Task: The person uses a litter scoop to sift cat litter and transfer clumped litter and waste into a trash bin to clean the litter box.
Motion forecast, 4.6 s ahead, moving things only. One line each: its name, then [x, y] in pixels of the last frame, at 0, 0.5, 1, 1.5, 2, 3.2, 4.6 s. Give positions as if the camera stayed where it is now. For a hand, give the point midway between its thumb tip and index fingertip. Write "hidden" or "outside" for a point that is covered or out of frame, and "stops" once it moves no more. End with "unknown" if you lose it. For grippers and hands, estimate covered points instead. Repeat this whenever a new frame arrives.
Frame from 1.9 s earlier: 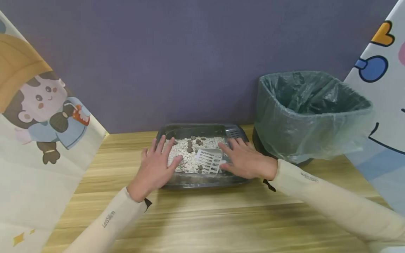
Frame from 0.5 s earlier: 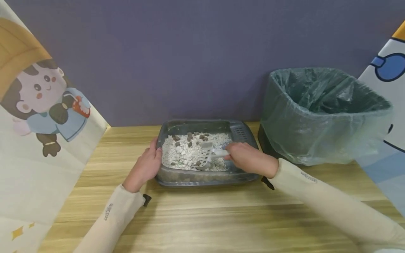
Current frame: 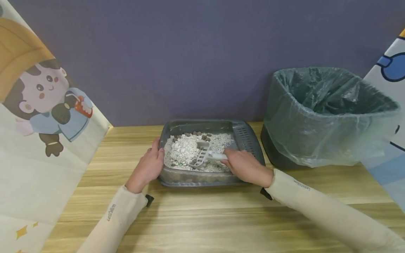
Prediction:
white slotted litter scoop: [206, 155] [207, 142] [210, 138] [211, 136] [211, 136] [212, 138] [216, 141]
right hand: [225, 162] [231, 154] [236, 153] [238, 149] [239, 150] [239, 150] [243, 150]

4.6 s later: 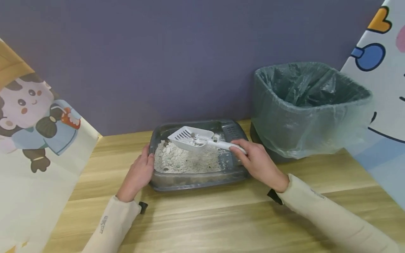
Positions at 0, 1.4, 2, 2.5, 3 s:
white slotted litter scoop: [204, 141] [303, 63] [334, 76] [329, 82] [323, 59]
right hand: [231, 148] [361, 72] [389, 77] [380, 79] [375, 68]

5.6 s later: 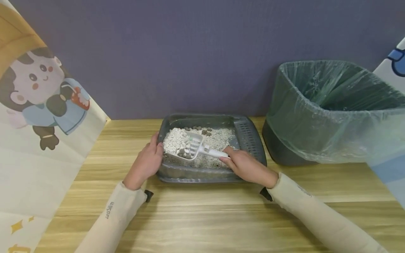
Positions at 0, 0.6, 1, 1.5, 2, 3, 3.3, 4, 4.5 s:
white slotted litter scoop: [198, 148] [202, 135] [204, 129] [207, 129] [206, 135] [216, 146] [217, 145] [218, 130] [219, 123]
right hand: [224, 161] [228, 153] [231, 150] [232, 153] [230, 151] [239, 154] [241, 152] [247, 152] [246, 149]

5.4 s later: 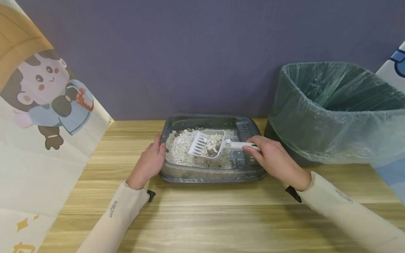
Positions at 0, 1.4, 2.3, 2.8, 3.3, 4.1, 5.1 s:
white slotted litter scoop: [218, 144] [236, 120] hidden hidden [349, 62] [234, 145] [198, 160]
right hand: [248, 150] [279, 134] unknown

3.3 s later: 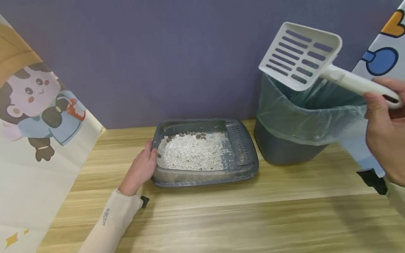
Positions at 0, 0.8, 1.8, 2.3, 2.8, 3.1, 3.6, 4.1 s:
white slotted litter scoop: [318, 65] [222, 147] [189, 163] [190, 155] [196, 139] [197, 135] [203, 136] [216, 127]
right hand: [379, 84] [244, 140] [212, 169] [216, 162] [222, 152] [224, 150] [230, 145] [246, 140]

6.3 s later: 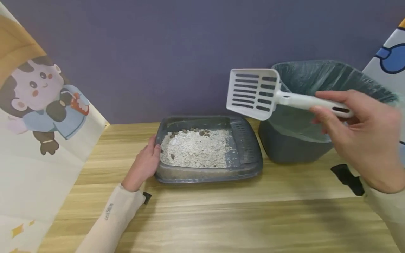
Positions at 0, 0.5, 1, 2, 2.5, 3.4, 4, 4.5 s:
white slotted litter scoop: [271, 96] [221, 136] [214, 133] [193, 135] [198, 134] [208, 131] [209, 130] [211, 126]
right hand: [316, 102] [241, 124] [233, 125] [211, 134] [221, 135] [235, 142] [236, 143] [237, 144]

